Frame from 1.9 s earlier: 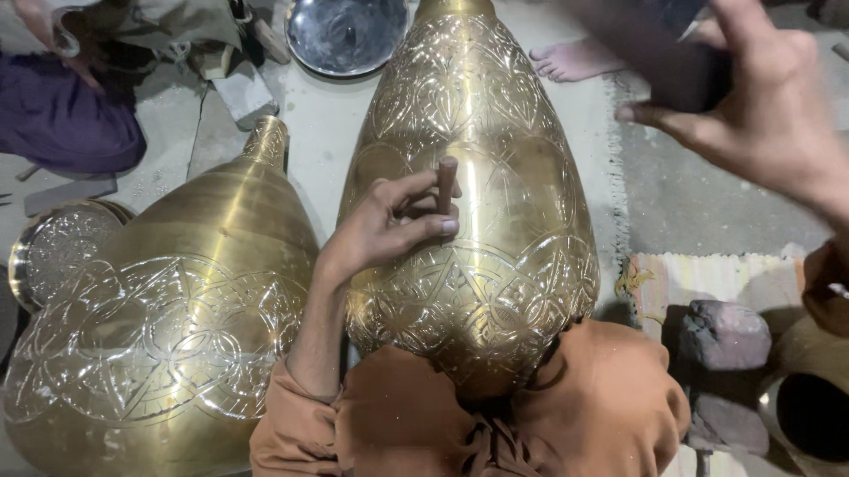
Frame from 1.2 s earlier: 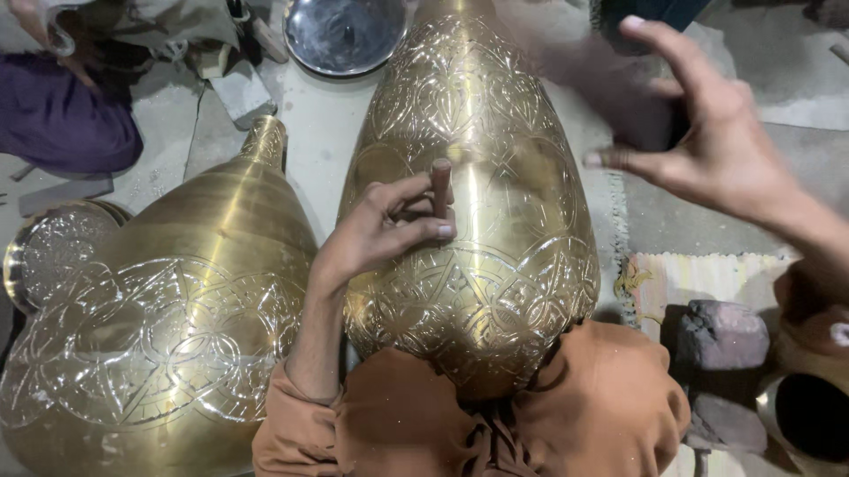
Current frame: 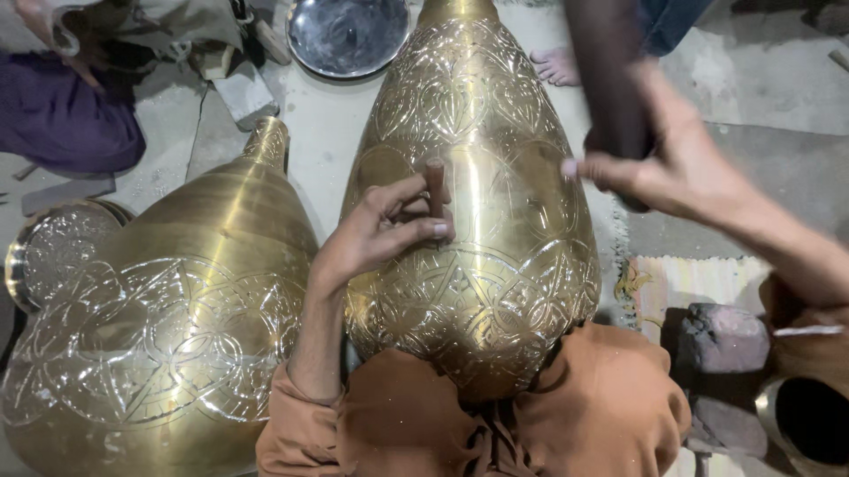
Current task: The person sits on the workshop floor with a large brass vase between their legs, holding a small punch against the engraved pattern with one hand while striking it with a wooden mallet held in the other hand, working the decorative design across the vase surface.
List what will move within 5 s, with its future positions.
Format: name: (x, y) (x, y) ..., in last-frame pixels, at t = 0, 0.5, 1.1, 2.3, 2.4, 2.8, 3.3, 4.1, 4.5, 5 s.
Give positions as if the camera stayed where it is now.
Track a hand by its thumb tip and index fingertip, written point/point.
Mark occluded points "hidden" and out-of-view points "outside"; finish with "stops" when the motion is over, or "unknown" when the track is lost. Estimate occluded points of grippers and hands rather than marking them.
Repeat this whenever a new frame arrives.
small reddish-brown punch: (435, 189) (433, 192) (433, 192) (429, 194) (427, 195) (426, 195) (424, 196) (419, 197) stops
dark flat wooden mallet: (610, 73) (530, 140) (609, 76) (499, 133) (597, 72) (589, 82) (599, 69) (578, 91) (584, 70) (568, 66)
left hand: (441, 228)/(450, 197) (440, 229)/(446, 205) (441, 232)/(449, 196) (436, 229)/(438, 211) (435, 229)/(435, 216) (436, 233)/(435, 221) (436, 235)/(437, 219) (427, 236)/(433, 218) stops
right hand: (583, 161)/(613, 70) (584, 190)/(556, 112) (577, 157)/(599, 61) (579, 161)/(538, 107) (568, 149)/(591, 31) (579, 162)/(596, 45) (569, 145)/(596, 45) (583, 156)/(562, 76) (545, 136)/(563, 25) (542, 150)/(530, 56)

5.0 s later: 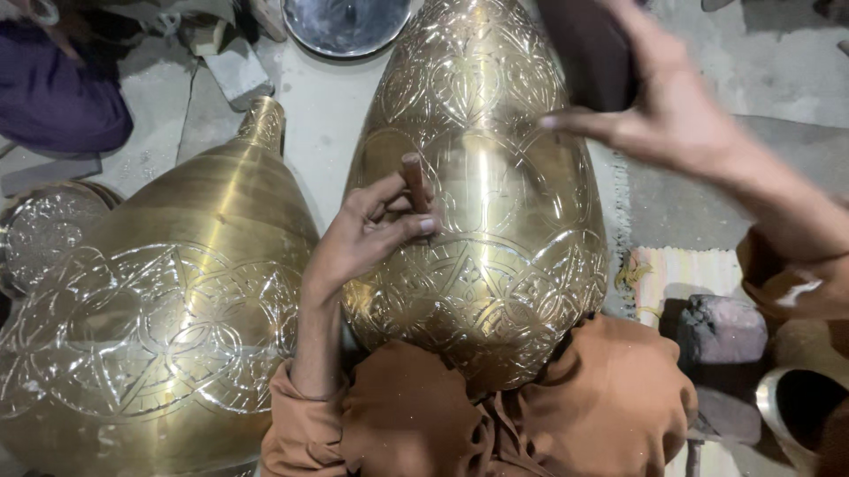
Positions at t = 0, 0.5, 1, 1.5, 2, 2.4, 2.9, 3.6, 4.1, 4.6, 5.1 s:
small reddish-brown punch: (417, 184) (414, 186) (410, 188) (408, 195) (406, 192) (402, 194) (399, 196) (396, 199) (390, 200) (387, 204) (386, 211)
dark flat wooden mallet: (588, 42) (590, 55) (554, 70) (512, 112) (511, 97) (522, 61) (461, 117) (538, 57) (534, 47) (481, 67) (430, 146)
left hand: (427, 224)/(433, 206) (426, 225)/(429, 208) (424, 227)/(425, 213) (421, 230)/(425, 212) (418, 231)/(423, 209) (416, 232)/(419, 209) (416, 233)/(418, 214) (412, 234)/(415, 217) (406, 236)/(410, 219) stops
right hand: (555, 134)/(547, 30) (562, 121)/(570, 10) (533, 154)/(536, 29) (565, 152)/(529, 103) (545, 150)/(516, 94) (554, 121)/(561, 56) (593, 135)/(584, 96) (537, 134)/(520, 23) (533, 129)/(525, 29) (544, 115)/(553, 70) (559, 126)/(520, 89)

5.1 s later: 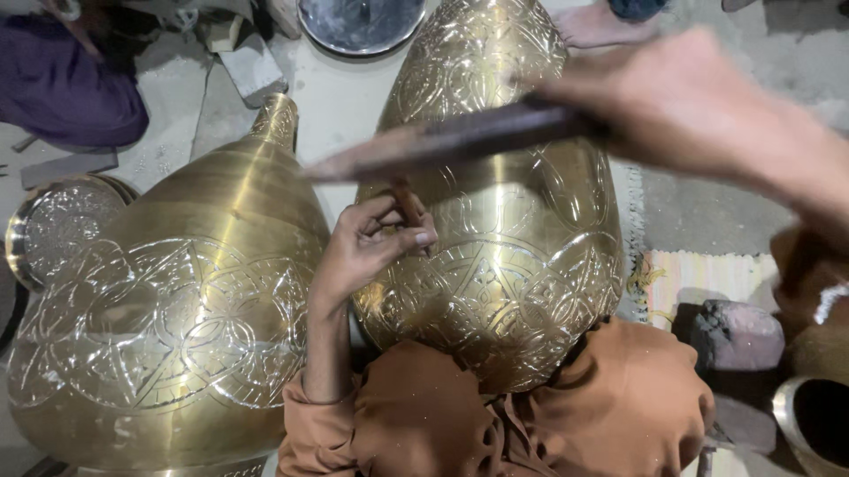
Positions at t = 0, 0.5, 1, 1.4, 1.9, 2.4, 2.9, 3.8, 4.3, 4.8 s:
small reddish-brown punch: (407, 205) (405, 203) (400, 205) (396, 211) (262, 211) (314, 148) hidden hidden hidden hidden
dark flat wooden mallet: (458, 138) (532, 69) (475, 48) (495, 144) (657, 269) (606, 337) (623, 346) stops
large engraved brass vase: (490, 193) (490, 193) (490, 193) (490, 193) (490, 193) (489, 206) (491, 201) (510, 211) (506, 213) (501, 210)
left hand: (425, 234)/(426, 218) (424, 239)/(422, 224) (420, 241)/(421, 224) (416, 233)/(418, 226) (287, 217)/(295, 212) (330, 132)/(343, 145) (375, 133)/(401, 144) (394, 123)/(436, 146) (358, 165)/(363, 182) (323, 135)/(338, 184)
right hand: (587, 120)/(547, 81) (548, 136)/(533, 51) (549, 125)/(515, 15) (623, 157)/(575, 100) (632, 304)/(639, 296) (602, 308)/(615, 300) (656, 224)/(612, 218) (649, 207)/(591, 209) (629, 209)/(567, 202) (624, 210)/(580, 218)

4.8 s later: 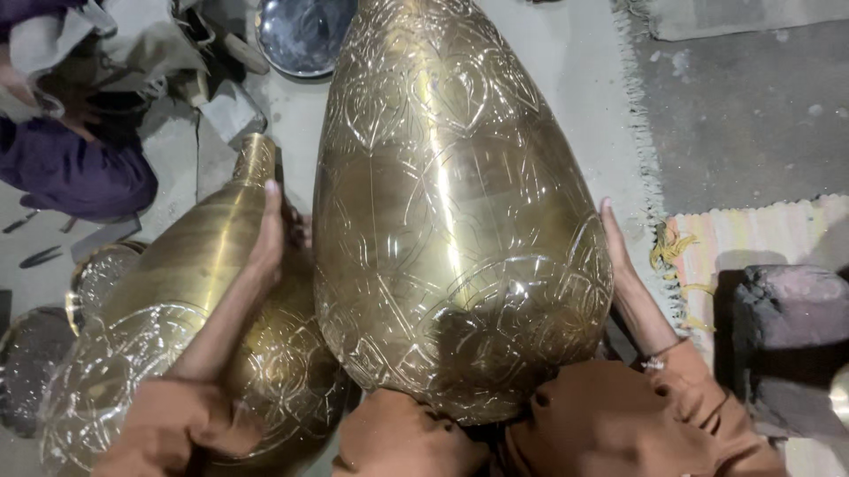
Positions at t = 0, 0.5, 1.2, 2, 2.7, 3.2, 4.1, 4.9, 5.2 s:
small reddish-brown punch: hidden hidden hidden (291, 167) (431, 198) (529, 215) (558, 245) stops
dark flat wooden mallet: (634, 332) (634, 332) (634, 332) (634, 332) (628, 321) (654, 308) (738, 208) (789, 172) (781, 194)
left hand: (269, 170)/(300, 213) (341, 130)/(396, 137) (304, 153)/(344, 170) (310, 159)/(312, 166) (439, 254)/(434, 228) (524, 266)/(545, 193) (533, 288)/(568, 228) (534, 286)/(561, 242) (534, 277)/(570, 229)
right hand: (604, 183)/(568, 195) (600, 218)/(553, 221) (542, 179)/(507, 188) (730, 296)/(674, 258) (632, 346)/(643, 320) (667, 309)/(646, 322) (699, 289)/(756, 249) (680, 288)/(723, 243) (677, 278)/(716, 236)

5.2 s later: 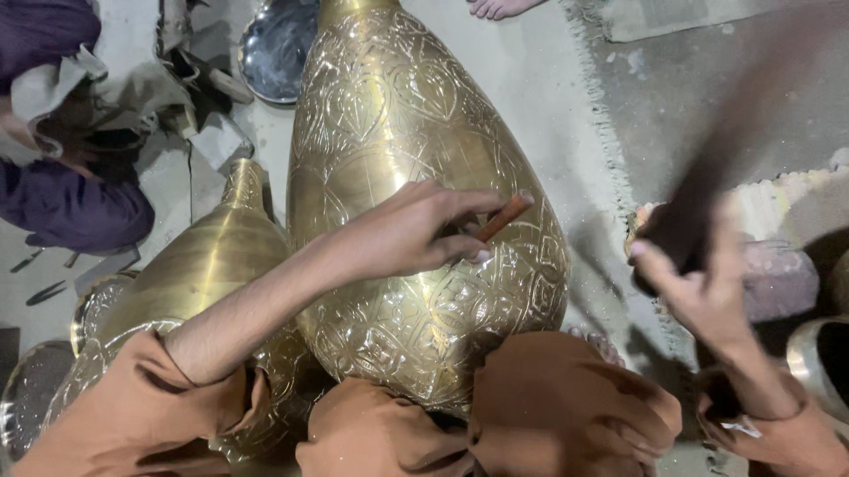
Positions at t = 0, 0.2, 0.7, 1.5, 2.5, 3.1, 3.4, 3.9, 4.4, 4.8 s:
dark flat wooden mallet: (716, 159) (728, 154) (576, 208) (591, 206) (603, 197) (591, 196) (691, 163) (718, 147) (585, 191) (692, 140)
left hand: (485, 253)/(515, 205) (478, 257)/(505, 213) (478, 253)/(508, 209) (485, 263)/(514, 209) (484, 264)/(499, 231) (484, 261)/(507, 220) (481, 261)/(501, 222) (476, 261)/(493, 228) (479, 255)/(497, 216) (478, 257)/(484, 231)
right hand: (632, 249)/(662, 205) (633, 256)/(689, 196) (623, 260)/(647, 224) (635, 258)/(672, 210) (634, 251)/(679, 199) (631, 246)/(655, 204) (632, 227)/(664, 189) (626, 238)/(661, 189) (619, 230)/(645, 178) (616, 233)/(643, 178)

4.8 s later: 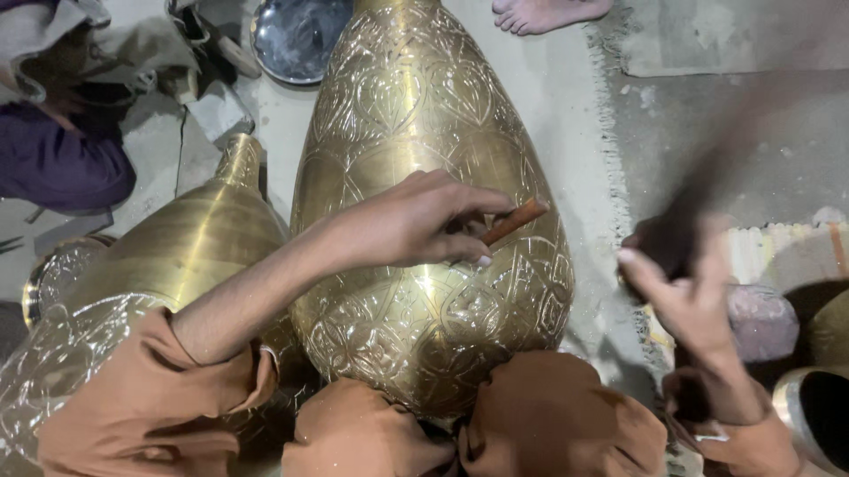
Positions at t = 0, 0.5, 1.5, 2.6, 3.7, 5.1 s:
small reddish-brown punch: (512, 223) (508, 225) (508, 218) (493, 220) (489, 215) (477, 215)
dark flat wooden mallet: (710, 179) (585, 203) (680, 207) (611, 191) (646, 207) (704, 138)
left hand: (489, 267)/(497, 242) (486, 265)/(495, 237) (481, 261)/(507, 225) (473, 264)/(491, 235) (465, 253)/(489, 220) (454, 257)/(478, 215)
right hand: (620, 260)/(655, 210) (622, 251)/(642, 225) (622, 245)/(670, 200) (619, 247)/(670, 191) (602, 232)/(638, 179) (597, 231)/(628, 194)

